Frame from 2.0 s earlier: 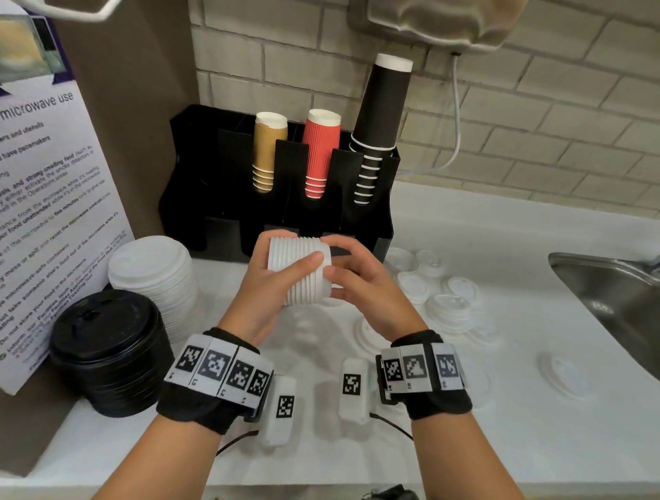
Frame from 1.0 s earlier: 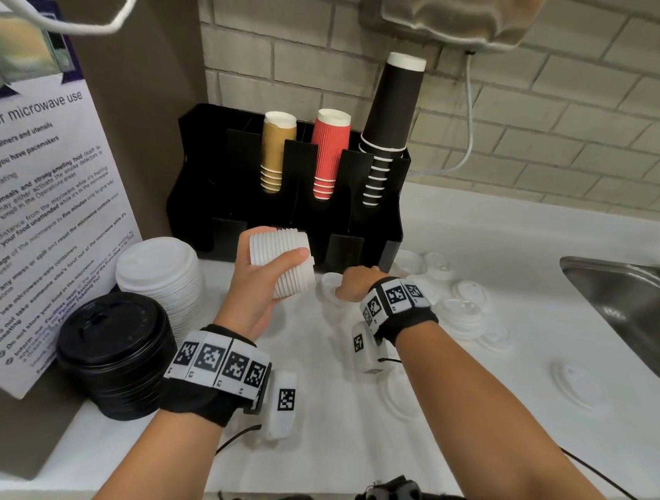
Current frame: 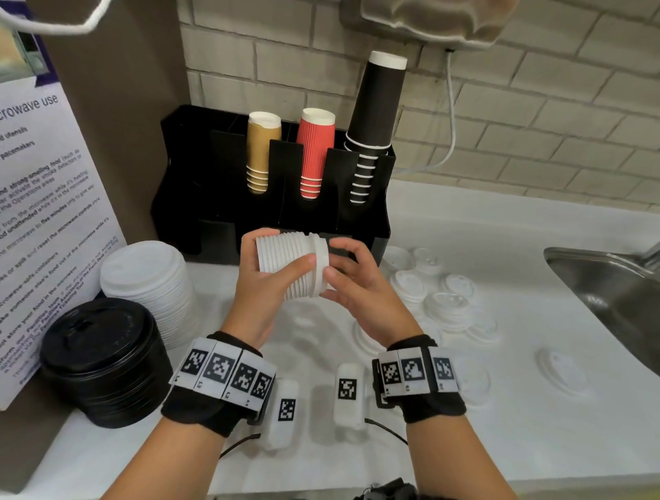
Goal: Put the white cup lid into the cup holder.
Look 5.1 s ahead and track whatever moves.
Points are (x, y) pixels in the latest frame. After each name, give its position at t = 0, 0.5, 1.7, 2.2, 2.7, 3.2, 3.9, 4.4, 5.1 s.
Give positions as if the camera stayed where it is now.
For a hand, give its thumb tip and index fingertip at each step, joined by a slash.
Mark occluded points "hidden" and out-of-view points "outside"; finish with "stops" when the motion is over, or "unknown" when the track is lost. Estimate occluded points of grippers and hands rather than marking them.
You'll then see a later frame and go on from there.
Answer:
stack of small white lids: (290, 265) (302, 266) (306, 315) (309, 318) stops
small white cup lid: (369, 293) (369, 293) (369, 293) (369, 293) (366, 290) (321, 296) (313, 302) (317, 307) hidden
small white cup lid: (368, 338) (368, 338) (368, 338) (368, 338) (368, 338) (368, 338) (372, 328) (373, 323) (323, 300)
left hand: (316, 259)/(278, 231) (316, 261)/(299, 228) (293, 298)/(294, 313) (312, 329)/(311, 288) (315, 332)/(305, 281) (314, 332)/(302, 262) (313, 334)/(300, 272) (313, 336)/(307, 287) (317, 337)/(310, 287)
right hand: (323, 268)/(325, 246) (330, 269)/(328, 232) (300, 306)/(304, 284) (310, 308)/(307, 291) (358, 303)/(371, 286) (317, 312)/(311, 280) (302, 321)/(298, 287) (363, 333)/(366, 301) (320, 314)/(316, 277)

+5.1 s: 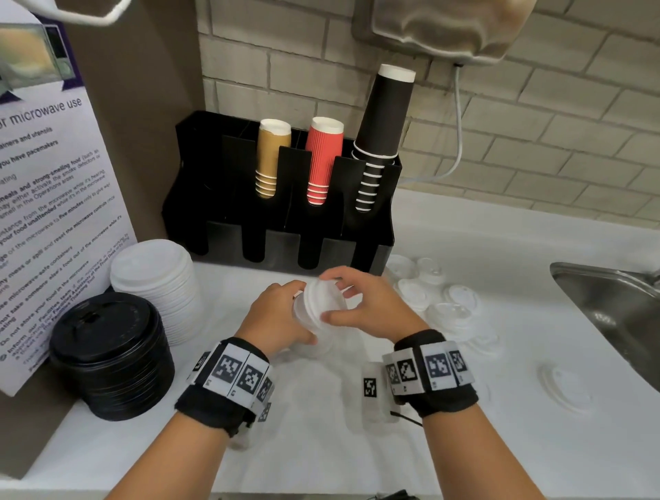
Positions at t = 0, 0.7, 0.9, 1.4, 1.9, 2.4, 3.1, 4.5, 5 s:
stack of small white lids: (312, 325) (314, 319) (316, 321) (323, 321) (339, 322) (353, 335) (355, 325) stops
small white cup lid: (324, 303) (316, 304) (318, 306) (324, 307) (341, 308) hidden hidden hidden hidden
small white cup lid: hidden hidden hidden hidden (388, 362) (366, 313) (356, 308) hidden hidden
small white cup lid: (427, 341) (427, 341) (427, 341) (427, 341) (427, 341) (427, 341) (427, 341) (372, 311) (364, 310)
left hand: (318, 341)/(312, 291) (317, 340)/(306, 298) (324, 336)/(318, 299) (329, 332)/(313, 284) (346, 332)/(327, 281) (367, 345)/(338, 258) (363, 347)/(354, 299) (371, 344)/(336, 262) (366, 345)/(344, 278)
right hand: (320, 318)/(318, 281) (305, 323)/(305, 285) (306, 322)/(310, 291) (382, 401)/(380, 355) (380, 375)/(386, 343) (358, 317)/(371, 294) (344, 324)/(356, 292) (364, 323)/(367, 290) (352, 327)/(352, 292)

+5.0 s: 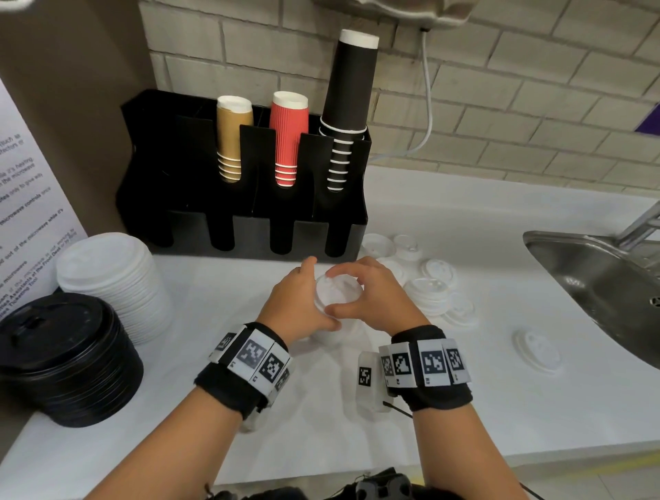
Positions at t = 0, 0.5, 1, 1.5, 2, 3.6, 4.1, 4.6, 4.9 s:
large white cup lid: hidden hidden (431, 353) (407, 312) (349, 292) (85, 264) (93, 268) (103, 258) (103, 258)
left hand: (342, 326)/(317, 260) (347, 319)/(335, 284) (345, 320)/(333, 283) (344, 320)/(330, 281) (345, 320)/(315, 255) unknown
right hand: (327, 310)/(325, 274) (379, 316)/(391, 298) (422, 377)/(426, 336) (403, 311)/(401, 280) (334, 301)/(345, 266) (79, 291)/(43, 252) (78, 282)/(45, 243) (293, 187)/(284, 161) (457, 305)/(485, 303)

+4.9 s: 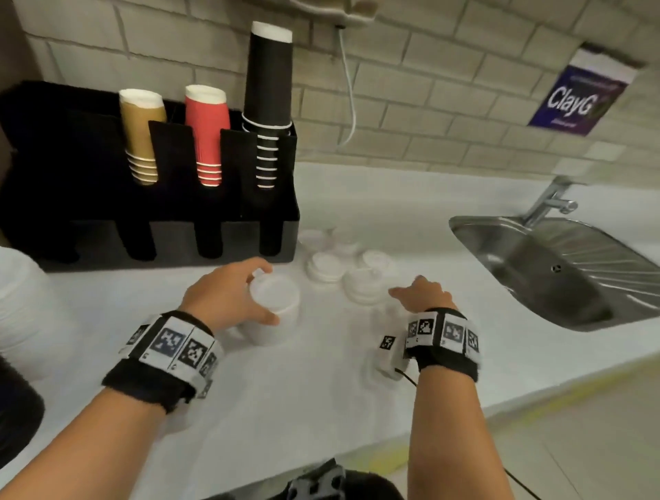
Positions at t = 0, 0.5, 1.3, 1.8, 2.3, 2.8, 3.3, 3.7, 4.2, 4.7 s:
stack of small white lids: (271, 307) (272, 307) (290, 313) (290, 307) (293, 304) (294, 303) (288, 309) (289, 306) (294, 301) (294, 301)
small white cup lid: (365, 279) (365, 279) (365, 279) (365, 279) (360, 276) (352, 254) (299, 283) stops
left hand: (278, 321)/(271, 275) (279, 320)/(272, 275) (301, 317)/(261, 237) (300, 322)/(282, 265) (298, 318)/(287, 280) (300, 317)/(287, 278) (304, 315)/(268, 245) (301, 315)/(262, 243) (303, 310)/(293, 279) (303, 312)/(291, 280)
right hand: (391, 291)/(416, 285) (450, 332)/(448, 327) (288, 299)/(291, 268) (281, 304)/(285, 271) (352, 276)/(366, 265) (351, 246)/(357, 242) (293, 299)/(296, 264) (284, 297)/(283, 263) (324, 271)/(330, 261) (359, 284)/(356, 261)

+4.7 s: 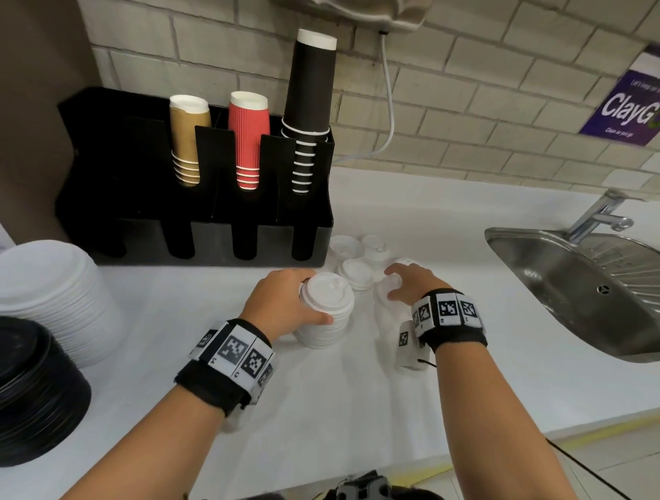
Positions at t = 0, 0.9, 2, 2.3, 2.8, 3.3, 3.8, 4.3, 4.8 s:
small white cup lid: (390, 288) (325, 288) (328, 290) (327, 290) hidden hidden hidden hidden hidden
small white cup lid: hidden hidden (415, 300) (358, 277) (327, 289) stops
small white cup lid: (356, 273) (356, 273) (356, 273) hidden hidden hidden (354, 269) (361, 269) (352, 252)
left hand: (334, 321)/(323, 287) (330, 321)/(289, 234) (334, 318)/(326, 278) (334, 319)/(320, 278) (332, 317)/(292, 237) (334, 321)/(327, 281) stops
right hand: (389, 294)/(387, 270) (316, 297)/(315, 266) (409, 304)/(411, 286) (359, 279)/(358, 258) (316, 297)/(316, 266) (313, 306)/(317, 273) (343, 288)/(353, 274) (354, 277)/(366, 269) (345, 248)/(352, 235)

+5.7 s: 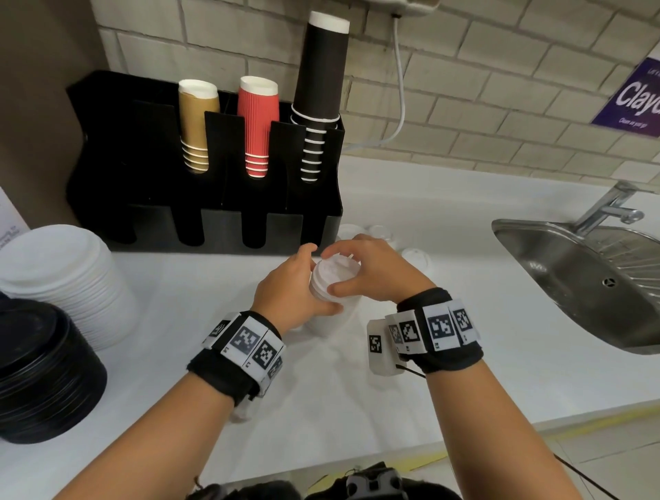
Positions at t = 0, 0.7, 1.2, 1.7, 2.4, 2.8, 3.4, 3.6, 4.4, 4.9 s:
small white cup lid: hidden (366, 265) (364, 252) (345, 272) (338, 274) (341, 273) (340, 274) hidden hidden hidden
small white cup lid: (415, 261) (415, 261) (415, 261) (415, 261) (415, 261) (409, 256) (383, 240) (357, 260) (337, 271) (342, 271)
left hand: (344, 309)/(315, 245) (346, 302)/(334, 265) (346, 303)/(334, 263) (348, 305)/(317, 229) (345, 306)/(340, 266) (347, 303)/(337, 264) (347, 304)/(337, 261) (348, 303)/(337, 256) (345, 304)/(310, 221) (348, 300)/(339, 262)
right hand: (329, 288)/(320, 252) (356, 250)/(356, 246) (358, 253)/(365, 241) (340, 286)/(338, 254) (329, 296)/(326, 262) (393, 257)/(404, 241) (379, 242)/(381, 224) (357, 267)/(353, 239) (329, 286)/(321, 248) (351, 240)/(350, 239)

